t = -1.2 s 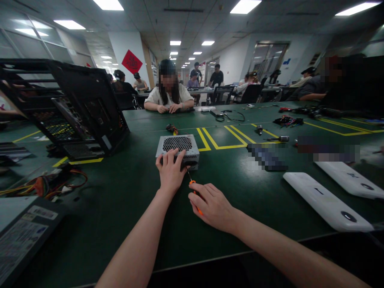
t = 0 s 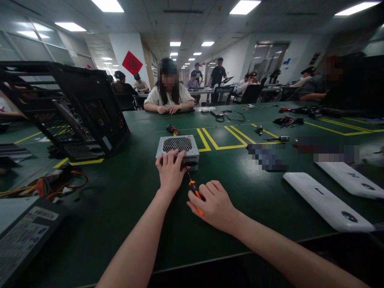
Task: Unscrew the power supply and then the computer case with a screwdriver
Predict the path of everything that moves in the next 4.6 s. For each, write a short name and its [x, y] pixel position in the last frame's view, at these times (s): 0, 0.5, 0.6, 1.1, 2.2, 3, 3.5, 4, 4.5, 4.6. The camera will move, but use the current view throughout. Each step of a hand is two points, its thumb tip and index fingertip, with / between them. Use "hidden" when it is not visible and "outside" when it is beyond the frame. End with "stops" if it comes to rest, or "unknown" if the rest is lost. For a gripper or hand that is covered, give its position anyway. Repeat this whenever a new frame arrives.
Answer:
right hand: [194, 202]/[190, 194] [193, 205]/[192, 194] [195, 203]/[193, 192] [198, 201]/[194, 197] [197, 202]/[193, 195] [198, 200]/[195, 195] [197, 201]/[196, 196] [196, 204]/[195, 195] [200, 202]/[197, 198] [201, 198]/[198, 194]

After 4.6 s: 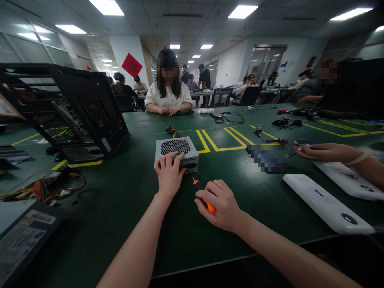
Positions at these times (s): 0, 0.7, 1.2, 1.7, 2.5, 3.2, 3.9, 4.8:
left hand: [183, 169]/[184, 155] [182, 168]/[184, 155] [186, 169]/[184, 155] [186, 168]/[184, 155] [184, 169]/[184, 155] [187, 170]/[190, 174] [186, 168]/[188, 168] [185, 168]/[187, 168]
right hand: [200, 200]/[197, 196] [202, 202]/[196, 198] [199, 194]/[197, 186] [197, 198]/[195, 191] [198, 203]/[193, 200] [201, 199]/[198, 195] [202, 198]/[199, 194] [202, 190]/[202, 192]

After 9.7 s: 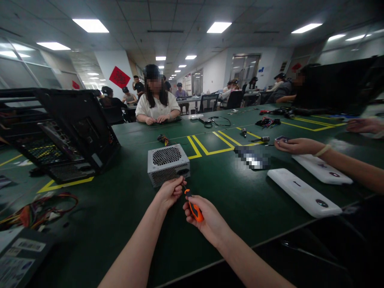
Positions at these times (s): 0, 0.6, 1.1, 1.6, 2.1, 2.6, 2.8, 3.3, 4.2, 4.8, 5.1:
right hand: [189, 198]/[188, 198] [189, 199]/[190, 198] [188, 200]/[191, 196] [189, 205]/[192, 194] [193, 199]/[192, 194] [191, 204]/[186, 192] [192, 201]/[189, 192] [192, 205]/[189, 193] [189, 205]/[183, 197] [191, 211]/[184, 206] [192, 207]/[186, 203]

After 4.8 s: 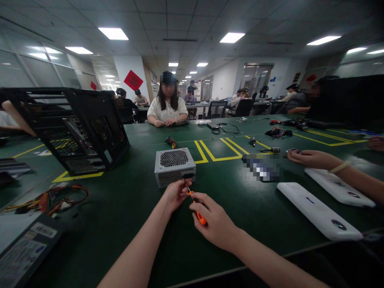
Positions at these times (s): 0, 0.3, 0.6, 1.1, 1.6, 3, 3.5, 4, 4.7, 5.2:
orange and black screwdriver: [194, 201] [196, 199] [195, 200] [198, 201] [209, 195] [206, 197] [208, 195] [209, 194] [209, 197] [206, 194]
right hand: [197, 216]/[190, 210] [198, 212]/[193, 207] [198, 215]/[190, 208] [203, 212]/[196, 208] [212, 204]/[206, 200] [208, 206]/[202, 202] [212, 202]/[207, 195] [212, 202]/[209, 197] [209, 203]/[207, 198] [210, 206]/[203, 205]

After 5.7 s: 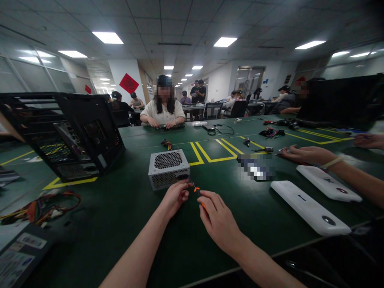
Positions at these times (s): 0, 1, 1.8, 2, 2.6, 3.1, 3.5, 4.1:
left hand: [188, 184]/[190, 181] [189, 182]/[189, 180] [177, 166]/[189, 177] [177, 166]/[189, 177] [176, 168]/[188, 179] [192, 182]/[193, 184] stops
right hand: [204, 208]/[198, 201] [204, 208]/[196, 202] [198, 204]/[198, 196] [200, 206]/[196, 204] [200, 209]/[197, 206] [200, 205]/[197, 200] [200, 208]/[195, 204] [194, 212]/[194, 204]

